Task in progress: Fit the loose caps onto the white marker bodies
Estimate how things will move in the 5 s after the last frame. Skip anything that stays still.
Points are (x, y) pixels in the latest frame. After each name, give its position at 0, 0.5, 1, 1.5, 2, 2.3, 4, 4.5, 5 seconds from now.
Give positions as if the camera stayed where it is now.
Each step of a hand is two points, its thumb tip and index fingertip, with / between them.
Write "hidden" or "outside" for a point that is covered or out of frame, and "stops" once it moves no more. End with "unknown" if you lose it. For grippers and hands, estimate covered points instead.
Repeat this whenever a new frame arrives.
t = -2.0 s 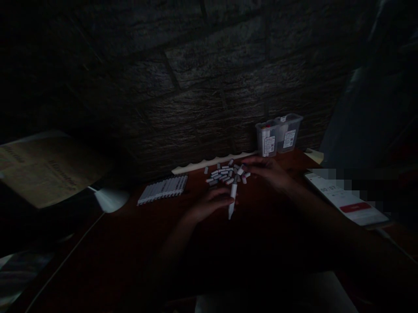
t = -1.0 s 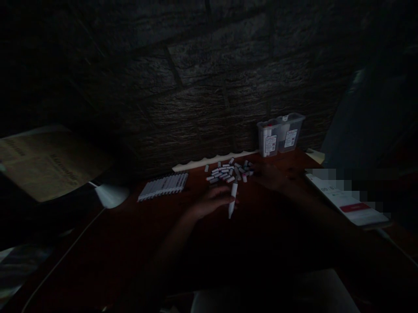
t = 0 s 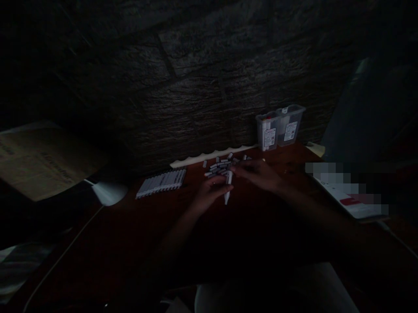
white marker: (228, 187) (254, 161) (257, 159) (251, 156) (254, 155) (249, 166) hidden (261, 173) (259, 163)
white marker cap: hidden hidden (234, 178) (228, 191) (224, 183) (225, 184) (224, 189) (225, 190) (221, 188)
left hand: (232, 189)/(229, 183) (244, 176)/(247, 163) (239, 182)/(240, 173) (229, 193)/(235, 189) (229, 189)/(228, 182) (230, 189)/(229, 184) (229, 189)/(228, 187) (228, 192)/(229, 185) (227, 187)/(226, 184)
right hand: (233, 169)/(232, 175) (253, 143)/(249, 154) (255, 143)/(257, 149) (244, 159)/(236, 150) (233, 170)/(234, 169) (233, 180)/(230, 176) unknown

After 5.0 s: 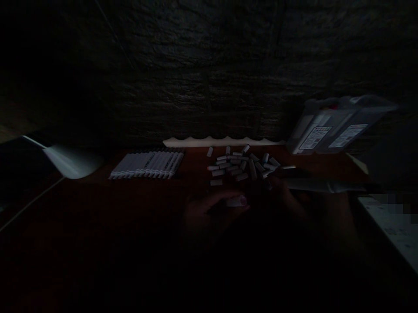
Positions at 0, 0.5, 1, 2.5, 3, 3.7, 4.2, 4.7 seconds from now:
white marker: (320, 185) (332, 166) (312, 168) (309, 175) (312, 175) (316, 169) (325, 159) (317, 167)
white marker cap: (235, 202) (237, 199) (236, 194) (235, 199) (237, 195) (246, 190) (251, 187) (251, 187)
left hand: (245, 203)/(244, 198) (247, 204)/(244, 195) (240, 197)/(245, 192) (245, 204)/(239, 195) (243, 198)/(241, 193) (237, 202)/(241, 203) (234, 164)/(237, 163) (252, 181)/(255, 175)
right hand: (275, 181)/(268, 180) (285, 173)/(282, 178) (278, 169)/(281, 188) (277, 180)/(282, 200) (310, 153)/(296, 180) (310, 153)/(299, 174) (311, 151)/(302, 171) unknown

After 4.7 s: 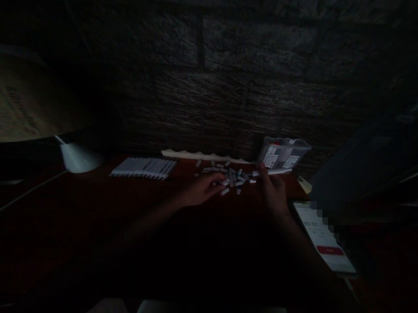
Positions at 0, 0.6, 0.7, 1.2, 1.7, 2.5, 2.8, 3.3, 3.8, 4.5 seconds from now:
white marker: (260, 176) (252, 180) (249, 181) (229, 175) (235, 181) (233, 180) (234, 183) (239, 185) (235, 193) (242, 192)
white marker cap: (225, 182) (222, 193) (223, 192) (219, 188) (219, 190) (219, 192) (221, 197) (229, 202) (230, 210) (231, 211)
white marker cap: hidden hidden hidden hidden hidden (247, 167) (246, 169) (247, 168) (240, 175) (249, 174)
left hand: (224, 183)/(228, 181) (223, 197)/(225, 192) (223, 198)/(226, 193) (221, 193)/(223, 190) (221, 194)/(226, 188) (220, 194)/(224, 189) (224, 200)/(223, 196) (228, 211)/(230, 193) (228, 220)/(234, 195) (228, 215)/(231, 203)

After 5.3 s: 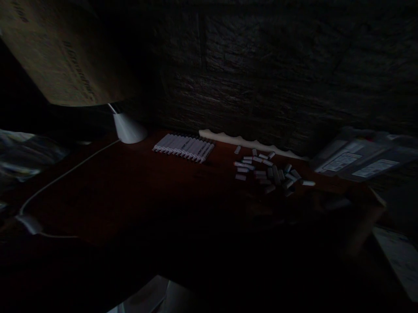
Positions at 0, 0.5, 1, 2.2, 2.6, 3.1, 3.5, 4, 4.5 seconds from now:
white marker: (310, 203) (309, 203) (319, 202) (311, 206) (320, 212) (306, 204) (312, 206) (330, 208) (305, 198)
white marker cap: (296, 226) (299, 229) (303, 222) (296, 222) (295, 224) (292, 226) (291, 222) (288, 219) (286, 216)
white marker cap: (325, 179) (321, 177) (335, 185) (326, 192) (341, 205) (316, 188) (328, 194) (326, 188) (323, 182)
left hand: (274, 220)/(279, 207) (280, 209)/(275, 210) (280, 216)/(276, 211) (276, 211)/(269, 213) (276, 212)/(269, 214) (276, 216)/(267, 214) (275, 213)/(269, 214) (279, 215)/(268, 217) (277, 216)/(281, 201)

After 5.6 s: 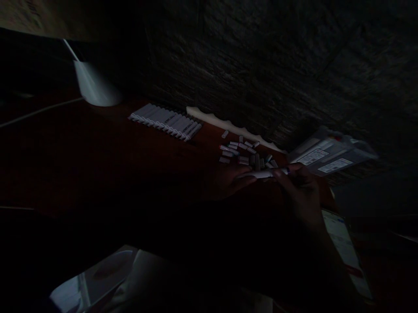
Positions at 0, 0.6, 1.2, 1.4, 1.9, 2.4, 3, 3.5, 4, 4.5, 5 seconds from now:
white marker: (266, 174) (259, 172) (262, 178) (267, 188) (271, 206) (267, 186) (357, 149) (345, 135) hidden hidden hidden
white marker: hidden hidden hidden hidden hidden hidden hidden hidden hidden (209, 139) (245, 142)
white marker cap: hidden (237, 172) (237, 176) hidden hidden hidden (308, 143) hidden hidden hidden hidden
white marker cap: (283, 172) (282, 172) hidden hidden hidden hidden outside hidden hidden hidden hidden
white marker cap: hidden hidden hidden hidden hidden hidden hidden hidden hidden (276, 173) (255, 176)
left hand: (253, 178)/(253, 177) (251, 177)/(250, 171) (253, 184)/(254, 176) (255, 192)/(253, 186) (259, 207)/(258, 200) (255, 188)/(254, 180) (251, 174)/(255, 166) (250, 176)/(253, 174) (207, 131)/(204, 128) (212, 143)/(208, 144) (244, 146)/(244, 145)
right hand: (279, 170)/(286, 170) (289, 164)/(287, 163) (275, 170)/(273, 189) (309, 160)/(281, 180) (306, 162)/(291, 192) (309, 161)/(287, 172) (400, 148)/(376, 165) (355, 130)/(357, 127) (288, 163)/(283, 160) (269, 170)/(264, 165) (249, 178)/(241, 173)

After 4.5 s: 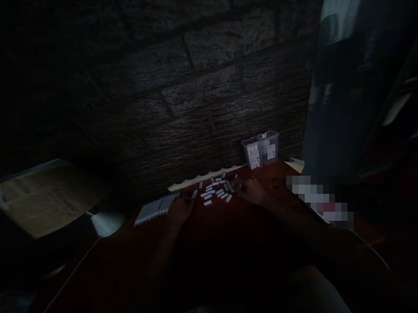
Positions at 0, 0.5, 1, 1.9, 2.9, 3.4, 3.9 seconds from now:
white marker: (192, 198) (205, 186) (213, 196) (216, 203) (211, 202) stops
white marker cap: (240, 186) (231, 197) hidden hidden (228, 195) stops
left hand: (195, 199)/(194, 201) (205, 189)/(207, 187) (213, 196)/(213, 193) (216, 200)/(219, 198) (211, 194)/(215, 200) stops
right hand: (235, 187)/(232, 187) (229, 202)/(224, 202) (233, 195)/(232, 195) (228, 201)/(223, 199) (230, 197)/(225, 195) (239, 175)/(237, 174) (221, 173)/(223, 171)

